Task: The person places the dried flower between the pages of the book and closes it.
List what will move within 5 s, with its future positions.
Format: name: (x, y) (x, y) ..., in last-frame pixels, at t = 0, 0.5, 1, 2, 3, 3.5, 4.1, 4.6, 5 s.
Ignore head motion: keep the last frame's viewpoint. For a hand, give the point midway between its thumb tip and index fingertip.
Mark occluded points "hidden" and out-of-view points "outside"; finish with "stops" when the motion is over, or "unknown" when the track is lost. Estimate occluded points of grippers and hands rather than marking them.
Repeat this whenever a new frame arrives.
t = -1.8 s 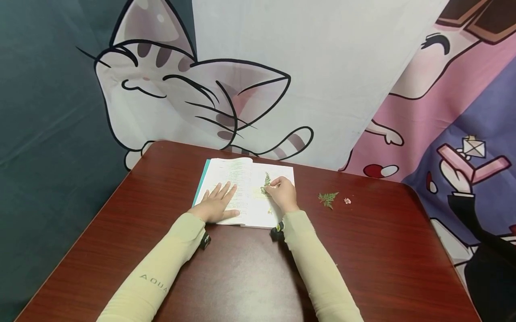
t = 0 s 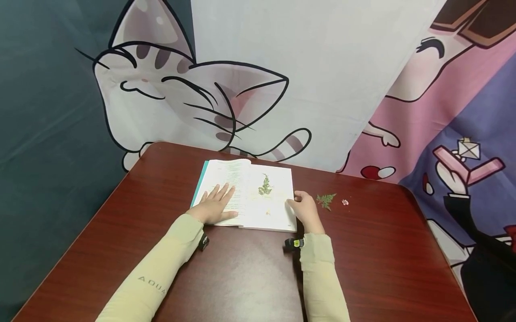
narrow green fern sprig: (265, 186) (265, 186) (265, 184) (253, 183) hidden hidden hidden hidden hidden
right hand: (292, 197) (292, 196) (294, 190) (260, 195) (243, 200) stops

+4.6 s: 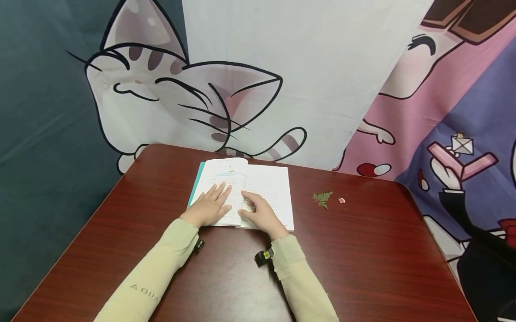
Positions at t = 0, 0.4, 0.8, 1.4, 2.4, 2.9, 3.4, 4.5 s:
right hand: (239, 202) (241, 202) (259, 195) (294, 187) (331, 202) (326, 207) stops

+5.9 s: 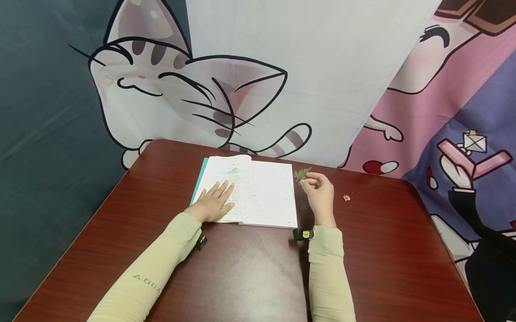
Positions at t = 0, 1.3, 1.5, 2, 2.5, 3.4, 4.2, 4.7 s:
broad green fern sprig: (302, 174) (267, 186) stops
right hand: (304, 177) (271, 191) (270, 192) (272, 193) (279, 189) (292, 191) (295, 186) (290, 179)

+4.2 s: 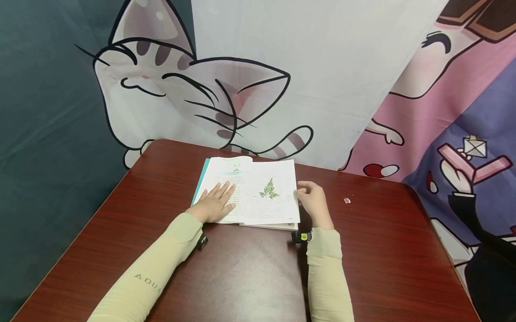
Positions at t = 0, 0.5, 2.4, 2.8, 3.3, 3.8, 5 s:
right hand: (296, 188) (292, 181) (243, 200) (243, 200) (243, 200) (243, 200) (269, 184)

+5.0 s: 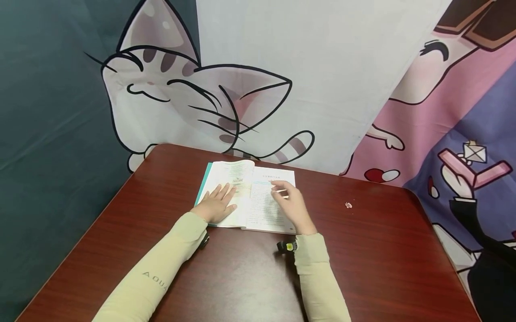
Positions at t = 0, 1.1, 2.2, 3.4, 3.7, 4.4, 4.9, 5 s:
small pink dried flower: (348, 205) hidden (348, 205) (346, 205) (342, 207) (315, 208) (297, 207) (294, 205)
right hand: (271, 187) (330, 191) (351, 202) (349, 207) (345, 208) (318, 209) (300, 206) (297, 206)

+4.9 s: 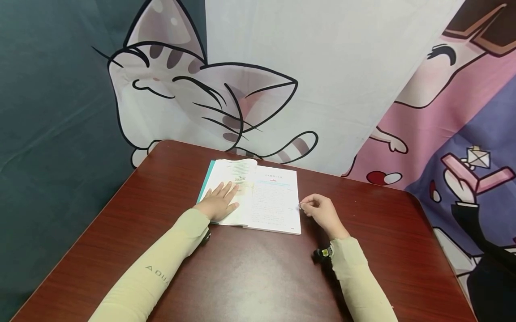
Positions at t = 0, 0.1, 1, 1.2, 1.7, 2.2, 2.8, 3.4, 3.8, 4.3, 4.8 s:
small pink dried flower: (299, 207) (297, 205) (270, 192) stops
right hand: (302, 206) (299, 206) (272, 193) (271, 191) (270, 191) (271, 189) (278, 191) (274, 204) (253, 211) (242, 217) (247, 213)

